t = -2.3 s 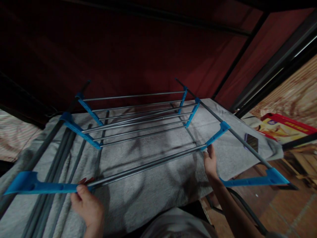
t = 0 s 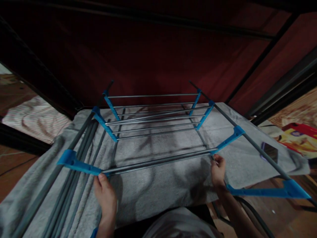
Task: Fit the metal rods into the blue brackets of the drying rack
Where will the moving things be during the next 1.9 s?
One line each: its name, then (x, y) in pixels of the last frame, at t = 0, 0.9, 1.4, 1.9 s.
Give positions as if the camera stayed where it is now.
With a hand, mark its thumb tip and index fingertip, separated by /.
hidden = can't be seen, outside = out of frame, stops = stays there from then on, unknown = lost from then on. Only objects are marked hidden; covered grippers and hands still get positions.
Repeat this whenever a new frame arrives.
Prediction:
right hand: (212, 161)/(214, 157) (148, 122)/(144, 119) (146, 116)/(143, 114) (146, 114)/(143, 113)

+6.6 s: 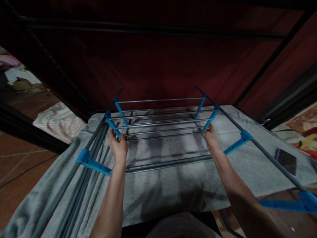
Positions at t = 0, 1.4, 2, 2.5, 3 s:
metal drying rack with blue brackets: (163, 140) (164, 141) (162, 133) stops
left hand: (124, 136)/(116, 131) (111, 163)/(109, 166) (107, 157)/(106, 162) (111, 152)/(109, 157) (112, 154)/(112, 158)
right hand: (202, 130)/(207, 123) (206, 122)/(209, 120) (208, 114)/(209, 113) (203, 115)/(206, 116) unknown

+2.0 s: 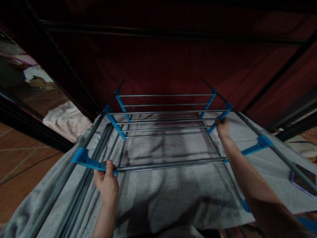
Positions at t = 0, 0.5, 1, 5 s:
left hand: (111, 160)/(110, 165) (115, 154)/(113, 160) (116, 157)/(115, 161) unknown

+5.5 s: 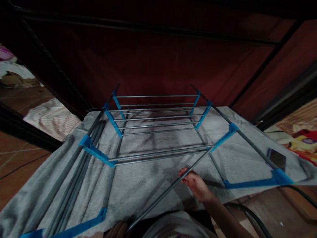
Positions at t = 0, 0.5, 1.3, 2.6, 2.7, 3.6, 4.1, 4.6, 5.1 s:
gray metal rod: (172, 186) (172, 184) (171, 172) (158, 159) (158, 157) (158, 143) (166, 142) (170, 137) (170, 138)
right hand: (186, 176)/(183, 172) (188, 172)/(186, 172) (197, 154)/(195, 154) (226, 144)/(235, 135) (226, 141)/(233, 130) (227, 139)/(230, 129) (208, 151)/(212, 139) (181, 139)/(176, 132) (182, 140)/(175, 133)

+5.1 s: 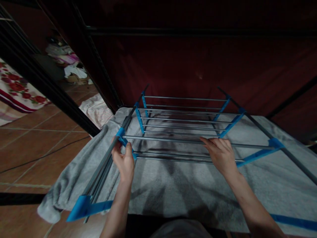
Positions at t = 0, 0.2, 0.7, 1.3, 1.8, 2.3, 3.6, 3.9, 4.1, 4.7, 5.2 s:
gray metal rod: (193, 141) (194, 141) (194, 142) (194, 142) (194, 142) (193, 142) (180, 142) (184, 141) stops
right hand: (206, 146)/(199, 138) (206, 146)/(199, 138) (206, 145)/(199, 141) (206, 146)/(199, 141) (206, 146)/(199, 141) (206, 146)/(198, 140) (278, 142)/(271, 142) (278, 142)/(272, 143) (276, 142)/(271, 144) (272, 142)/(275, 140) (277, 143)/(274, 140)

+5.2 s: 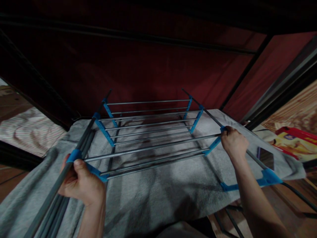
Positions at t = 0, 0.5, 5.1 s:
gray metal rod: (156, 147) (156, 146) (168, 143)
right hand: (226, 131)/(225, 129) (223, 131)/(225, 131) (174, 186)/(168, 188)

